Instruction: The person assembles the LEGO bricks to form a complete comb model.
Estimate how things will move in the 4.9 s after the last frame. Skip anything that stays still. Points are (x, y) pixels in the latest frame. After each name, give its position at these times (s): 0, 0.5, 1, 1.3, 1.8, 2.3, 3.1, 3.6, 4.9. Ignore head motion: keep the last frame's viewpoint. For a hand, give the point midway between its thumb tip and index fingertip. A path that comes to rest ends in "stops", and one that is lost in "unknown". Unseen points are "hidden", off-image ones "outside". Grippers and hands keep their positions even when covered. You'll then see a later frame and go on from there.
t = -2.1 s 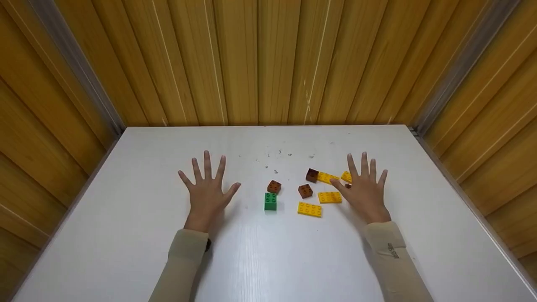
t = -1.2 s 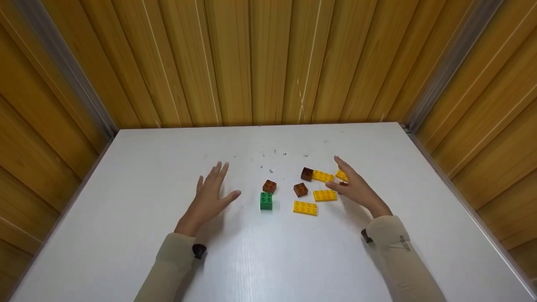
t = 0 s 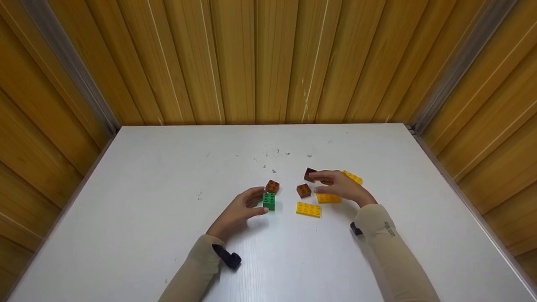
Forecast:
brown square brick: (304, 190) (304, 190) (303, 190) (303, 191) (302, 192) (301, 190) (291, 189) (285, 193) (272, 199)
right hand: (315, 187) (310, 188) (306, 191) (306, 192) (305, 194) (303, 194) (293, 193) (286, 197) (275, 203)

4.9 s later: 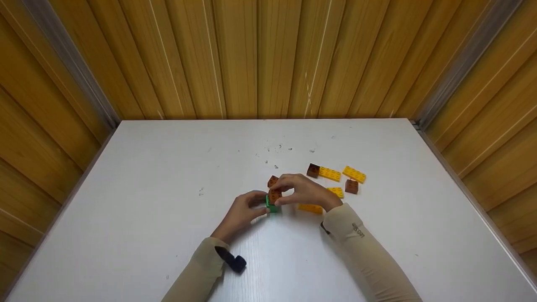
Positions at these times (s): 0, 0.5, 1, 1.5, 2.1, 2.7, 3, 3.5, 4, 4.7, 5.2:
right hand: (277, 200) (275, 202) (275, 203) (275, 204) (274, 203) (275, 204) (275, 204) (276, 204) (279, 200) (305, 204) (310, 208)

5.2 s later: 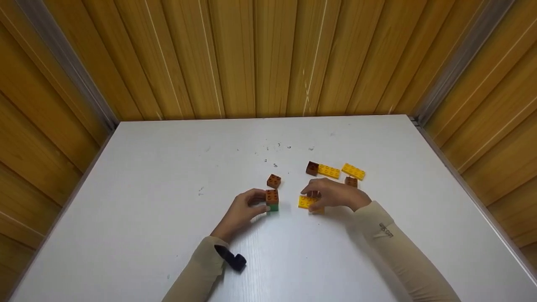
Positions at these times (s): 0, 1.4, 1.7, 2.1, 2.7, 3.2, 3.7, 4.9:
yellow flat plate: (310, 203) (310, 204) (309, 203) (307, 200) (303, 194) (297, 191) (288, 190) (278, 193)
right hand: (309, 206) (311, 208) (310, 208) (309, 205) (304, 200) (298, 196) (289, 195) (279, 198)

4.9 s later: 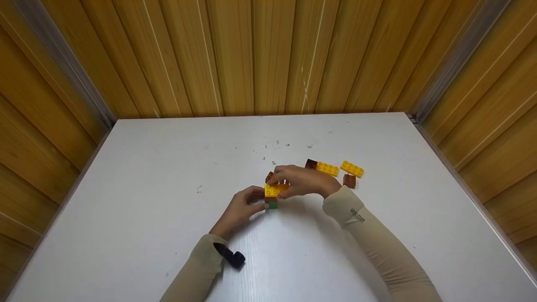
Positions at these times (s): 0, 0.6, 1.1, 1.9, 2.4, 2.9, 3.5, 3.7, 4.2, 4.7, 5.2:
right hand: (277, 196) (277, 197) (277, 197) (278, 197) (278, 197) (278, 196) (290, 190) (300, 186) (308, 180) (313, 168) (312, 167)

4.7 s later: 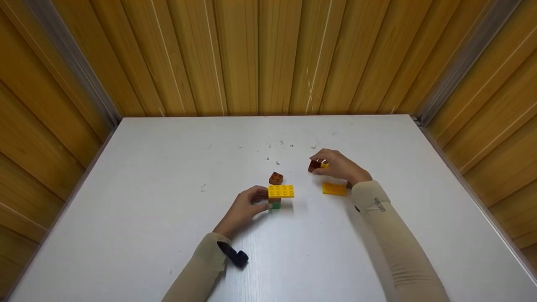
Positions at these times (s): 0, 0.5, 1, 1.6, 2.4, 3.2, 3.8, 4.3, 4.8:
brown square brick: (315, 165) (315, 165) (315, 166) (316, 167) (313, 168) (303, 172) (295, 171) (284, 178) (276, 183)
right hand: (316, 169) (315, 168) (314, 171) (315, 172) (313, 172) (305, 174) (297, 175) (284, 182) (278, 190)

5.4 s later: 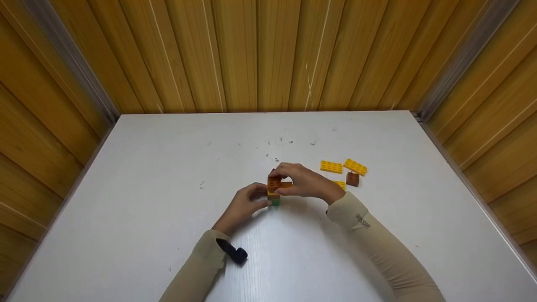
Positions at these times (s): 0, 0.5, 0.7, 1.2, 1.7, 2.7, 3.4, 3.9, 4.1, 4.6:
right hand: (276, 189) (275, 192) (275, 192) (276, 192) (276, 192) (315, 173) (330, 167) stops

